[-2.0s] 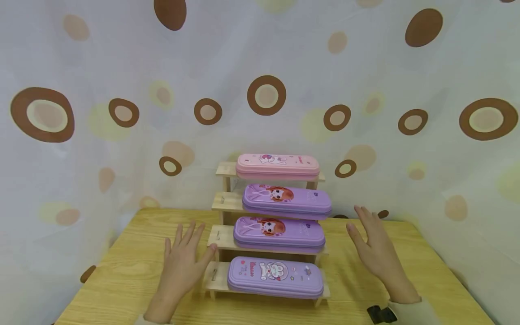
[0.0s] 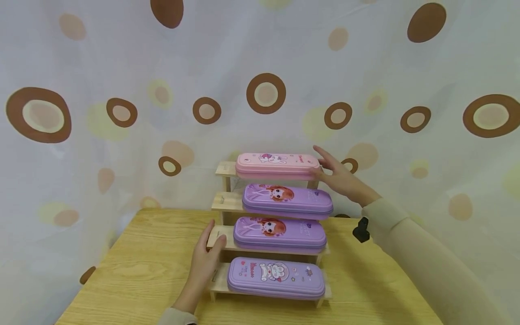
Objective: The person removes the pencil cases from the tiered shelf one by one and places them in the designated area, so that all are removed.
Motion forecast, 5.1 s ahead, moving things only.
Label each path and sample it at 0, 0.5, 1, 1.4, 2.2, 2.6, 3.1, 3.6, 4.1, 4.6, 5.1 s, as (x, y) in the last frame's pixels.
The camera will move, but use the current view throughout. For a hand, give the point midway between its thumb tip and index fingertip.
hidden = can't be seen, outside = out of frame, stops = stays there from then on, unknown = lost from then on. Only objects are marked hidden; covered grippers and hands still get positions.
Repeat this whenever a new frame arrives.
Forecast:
pink pencil case: (279, 163) (278, 164) (289, 165) (305, 168) (352, 175) (371, 179) (383, 188) (377, 202) (370, 216) (365, 223) (364, 229)
right hand: (316, 159) (310, 162) (320, 166) (336, 170) (384, 180) (403, 187) (416, 197) (408, 208) (398, 220) (390, 222) (391, 227)

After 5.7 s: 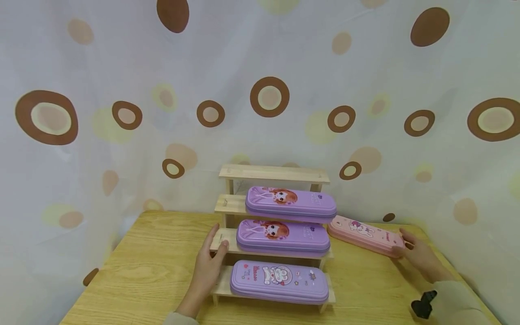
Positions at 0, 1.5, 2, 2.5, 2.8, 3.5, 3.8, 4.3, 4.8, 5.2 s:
purple pencil case with girl picture: (291, 203) (291, 203) (291, 203) (291, 203) (290, 203) (292, 204) (298, 206) (309, 209) (327, 212) (344, 213)
right hand: (397, 233) (369, 204) (346, 201) (333, 203) (326, 202) (322, 201) (327, 204) (339, 206) (356, 210) (374, 213)

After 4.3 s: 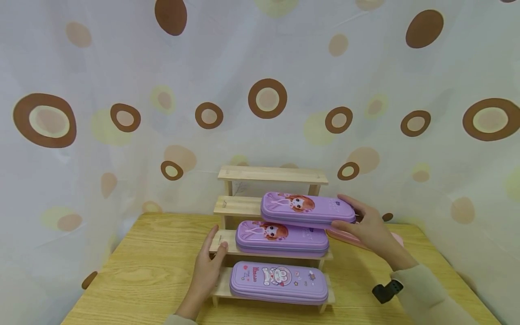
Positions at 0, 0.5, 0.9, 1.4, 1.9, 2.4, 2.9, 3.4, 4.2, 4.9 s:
purple pencil case with girl picture: (308, 209) (325, 212) (342, 214) (359, 216) (376, 218) (380, 226) (374, 240) (370, 247) (370, 251) (369, 253)
right hand: (337, 206) (355, 210) (372, 213) (389, 217) (407, 221) (409, 227) (402, 239) (396, 245) (394, 250) (393, 251)

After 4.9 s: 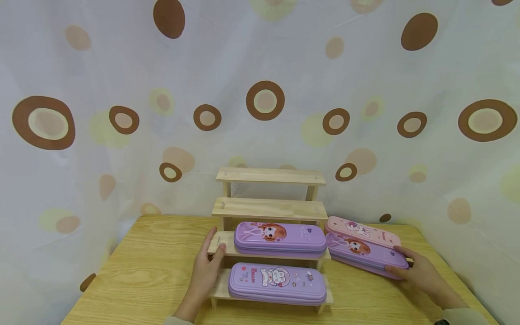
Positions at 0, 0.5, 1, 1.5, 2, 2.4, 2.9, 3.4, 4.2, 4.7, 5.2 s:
right hand: (391, 252) (393, 247) (391, 239) (380, 234) (369, 234) (358, 233) (342, 232) (330, 234) (318, 232) (311, 233) (307, 236)

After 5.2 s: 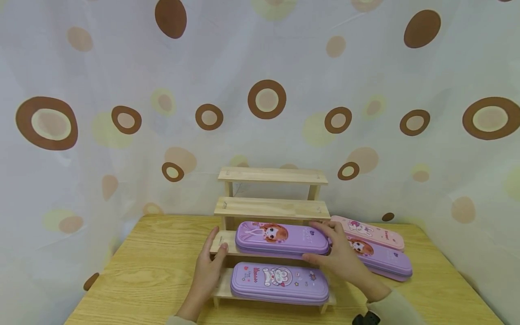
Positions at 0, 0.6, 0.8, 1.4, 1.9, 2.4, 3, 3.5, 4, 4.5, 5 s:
purple pencil case with girl picture: (283, 239) (291, 243) (293, 243) (292, 243) (306, 244) (324, 246) (348, 249) (368, 252) (383, 251) (388, 256) (387, 265)
right hand: (309, 236) (317, 241) (318, 240) (317, 242) (331, 242) (348, 245) (373, 250) (394, 253) (407, 255) (412, 258) (409, 265)

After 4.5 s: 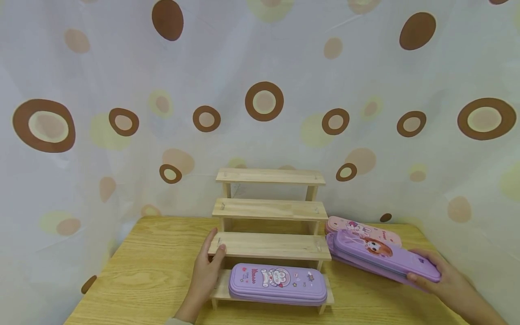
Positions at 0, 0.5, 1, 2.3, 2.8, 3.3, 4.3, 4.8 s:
purple pencil case with girl picture: (386, 256) (384, 265) (380, 272) (375, 280) stops
right hand: (410, 258) (406, 264) (404, 267) (396, 276) (397, 276) (385, 265) (352, 268) (336, 275)

